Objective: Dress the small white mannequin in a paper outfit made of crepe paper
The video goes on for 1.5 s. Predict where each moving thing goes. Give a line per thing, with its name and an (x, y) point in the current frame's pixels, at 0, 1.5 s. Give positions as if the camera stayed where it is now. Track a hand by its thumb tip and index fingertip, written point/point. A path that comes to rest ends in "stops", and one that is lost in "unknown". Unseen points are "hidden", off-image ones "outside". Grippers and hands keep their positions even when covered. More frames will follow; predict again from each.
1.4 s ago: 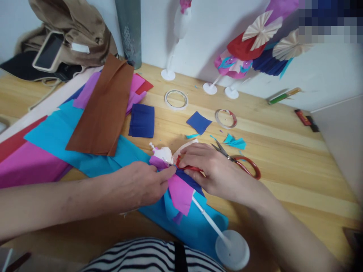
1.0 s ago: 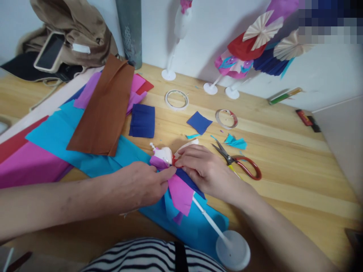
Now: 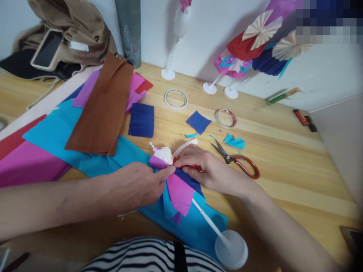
left hand: (148, 184)/(150, 188) (154, 169)/(157, 176)

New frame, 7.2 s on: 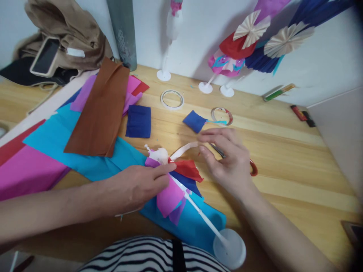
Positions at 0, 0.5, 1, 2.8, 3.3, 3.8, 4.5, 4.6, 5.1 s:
red crepe paper skirt piece: (188, 168) (183, 171) (183, 171) (172, 162) (177, 167) (179, 167) (178, 165) (178, 165) (187, 168)
white paper strip: (185, 148) (183, 149) (183, 149) (183, 149) (183, 149) (183, 149) (183, 149) (183, 149) (178, 153)
right hand: (197, 145)/(195, 143) (177, 163)/(175, 167) (184, 166)/(181, 171) (158, 202)/(164, 180) (167, 193)/(164, 175) (167, 195)/(161, 174) (182, 184)/(166, 176) (182, 184)/(167, 174) (187, 149)/(179, 149)

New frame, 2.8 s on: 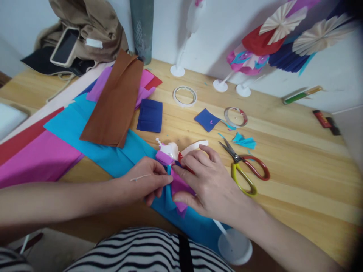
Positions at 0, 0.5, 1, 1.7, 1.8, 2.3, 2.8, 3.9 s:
small white mannequin on a stand with crepe paper dress: (181, 184) (180, 182) (180, 184) (184, 180) (185, 180) (185, 182) (186, 183) (188, 180)
red crepe paper skirt piece: (181, 158) (187, 163) (189, 163) (189, 160) (189, 160) (198, 164) stops
left hand: (175, 178)/(161, 189) (163, 177)/(159, 190) unknown
right hand: (167, 195)/(172, 174) (177, 186)/(173, 170) (177, 188)/(171, 168) (193, 179)/(179, 170) (194, 179)/(179, 168) (198, 146)/(190, 145) (184, 150)/(184, 155) (196, 151)/(187, 155)

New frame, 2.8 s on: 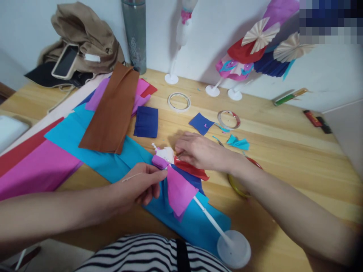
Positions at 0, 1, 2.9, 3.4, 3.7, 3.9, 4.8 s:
red crepe paper skirt piece: (192, 168) (192, 168) (192, 167) (180, 158) (181, 158) (182, 158) (191, 165)
white paper strip: (184, 153) (185, 154) (196, 147) stops
left hand: (176, 170)/(158, 191) (166, 178)/(168, 182) (167, 167)/(175, 162) (167, 167)/(172, 162) (168, 168)/(172, 163) (167, 169)/(173, 163) (178, 184)/(178, 183)
right hand: (180, 154)/(180, 159) (191, 154)/(183, 159) (181, 164)/(176, 169) (178, 168)/(173, 174) (180, 166)/(174, 173) (180, 168)/(174, 172) (190, 159)/(184, 165)

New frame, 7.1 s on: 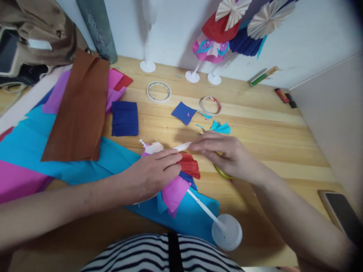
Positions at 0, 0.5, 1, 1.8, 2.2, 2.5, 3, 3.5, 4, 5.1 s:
red crepe paper skirt piece: (189, 165) (192, 163) (182, 160) (182, 160) (182, 161) (182, 161) (182, 162) (186, 163) (185, 163) (186, 166)
white paper strip: (183, 147) (179, 147) (175, 148) (169, 147) (171, 146) (171, 146) (172, 147) (173, 146) (173, 147) (169, 149)
left hand: (168, 170)/(180, 172) (195, 223)/(193, 168) (200, 224)/(194, 170) (199, 221)/(192, 171) (200, 223)/(192, 173) (201, 225)/(192, 174) (202, 228)/(191, 175) (202, 220)/(194, 175) (200, 215)/(192, 167) (196, 219)/(192, 172)
right hand: (198, 150)/(185, 154) (190, 141)/(189, 145) (186, 144)/(188, 147) (174, 142)/(181, 143) (177, 141)/(183, 141) (176, 139)/(182, 140) (178, 141)/(184, 141) (177, 141)/(181, 139) (176, 144)/(178, 141) (173, 147)/(182, 148)

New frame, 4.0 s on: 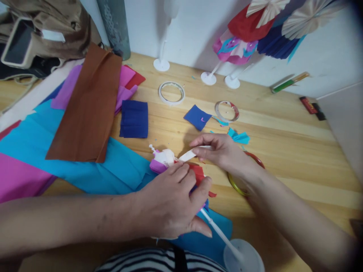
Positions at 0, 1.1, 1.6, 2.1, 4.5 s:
small white mannequin on a stand with crepe paper dress: (186, 190) (185, 191) (186, 192) (186, 196) (175, 203)
white paper strip: (188, 156) (186, 159) (192, 161) (193, 162) (178, 203)
left hand: (215, 237)/(206, 178) (209, 241)/(205, 184) (207, 246)/(206, 186) (177, 211)/(182, 199) (164, 189)/(168, 191)
right hand: (189, 151)/(190, 147) (186, 155)/(196, 156) (186, 160)/(184, 145) (186, 161)/(183, 148) (186, 189)/(153, 174)

